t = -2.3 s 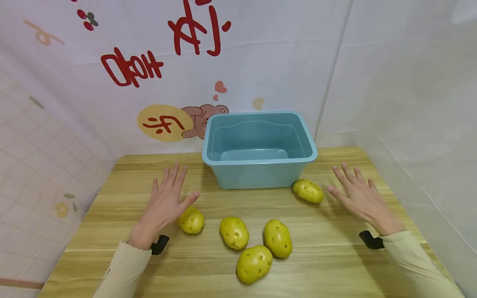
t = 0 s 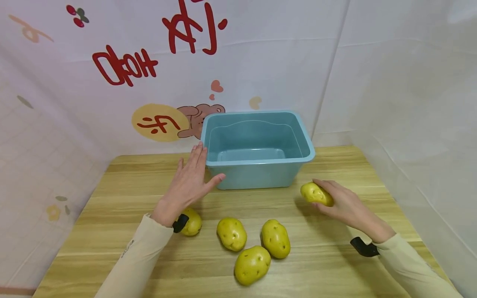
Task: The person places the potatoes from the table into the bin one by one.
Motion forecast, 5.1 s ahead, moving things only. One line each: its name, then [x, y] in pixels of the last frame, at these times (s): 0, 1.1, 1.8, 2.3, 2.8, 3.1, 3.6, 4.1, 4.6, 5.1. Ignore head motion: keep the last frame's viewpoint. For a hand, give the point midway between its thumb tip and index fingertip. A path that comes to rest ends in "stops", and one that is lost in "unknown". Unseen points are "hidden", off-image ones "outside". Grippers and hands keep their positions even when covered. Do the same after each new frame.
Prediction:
yellow potato: [317, 195] [330, 185] [321, 160] [299, 138] [283, 135] [280, 140] [269, 159] hidden hidden hidden
right hand: [315, 193] [328, 185] [318, 160] [296, 137] [282, 133] [279, 138] [276, 138] [304, 136] [303, 140] [306, 144]

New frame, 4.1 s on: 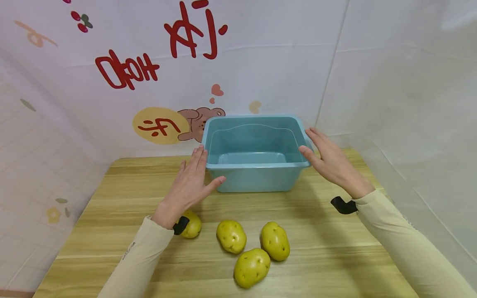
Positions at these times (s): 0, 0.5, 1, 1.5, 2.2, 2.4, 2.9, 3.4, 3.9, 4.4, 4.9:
yellow potato: [189, 224] [189, 224] [189, 224] [189, 224] [189, 224] [189, 224] [189, 225] [189, 225] [189, 220] [193, 209] [204, 192]

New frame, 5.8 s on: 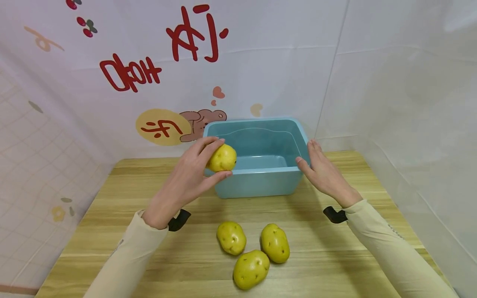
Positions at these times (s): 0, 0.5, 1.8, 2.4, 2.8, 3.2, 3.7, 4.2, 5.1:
yellow potato: [221, 158] [230, 149] [234, 151] hidden hidden hidden hidden hidden hidden
left hand: [227, 160] [235, 148] [238, 151] [237, 146] [236, 155] [238, 179] [242, 223] [243, 247] [241, 250]

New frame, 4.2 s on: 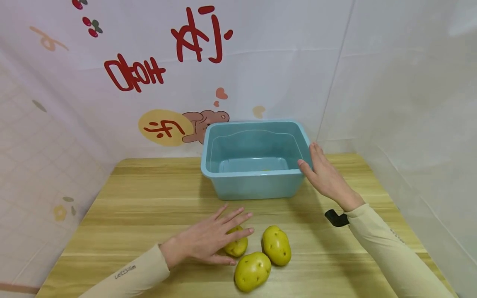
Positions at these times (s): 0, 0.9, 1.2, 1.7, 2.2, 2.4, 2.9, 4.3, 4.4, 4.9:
yellow potato: [234, 240] [235, 240] [236, 237] [238, 230] [237, 214] [235, 203] [229, 172] [237, 151] [237, 151] [237, 158]
left hand: [245, 248] [243, 252] [244, 247] [248, 240] [247, 224] [245, 211] [241, 178] [245, 151] [245, 152] [244, 157]

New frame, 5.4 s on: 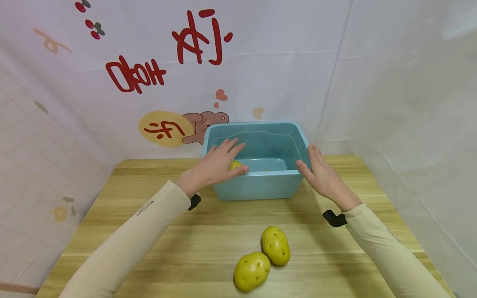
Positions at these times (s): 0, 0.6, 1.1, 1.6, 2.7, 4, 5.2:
yellow potato: [252, 272] [252, 272] [252, 272] [252, 272] [253, 271] [244, 236] [229, 171]
left hand: [247, 157] [257, 187] [265, 213] [273, 252] [263, 290] [254, 247] [237, 179]

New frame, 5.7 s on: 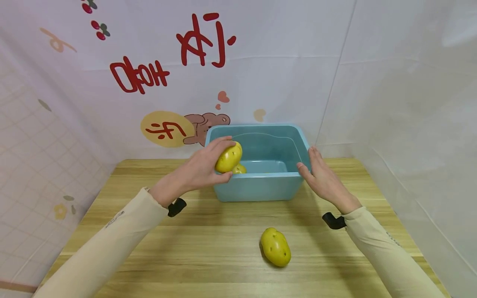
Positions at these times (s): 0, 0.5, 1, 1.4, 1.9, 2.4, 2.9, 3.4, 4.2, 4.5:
yellow potato: [229, 157] [231, 156] [231, 156] [228, 156] [226, 173] stops
left hand: [235, 160] [236, 157] [234, 156] [234, 154] [229, 147] [218, 153] stops

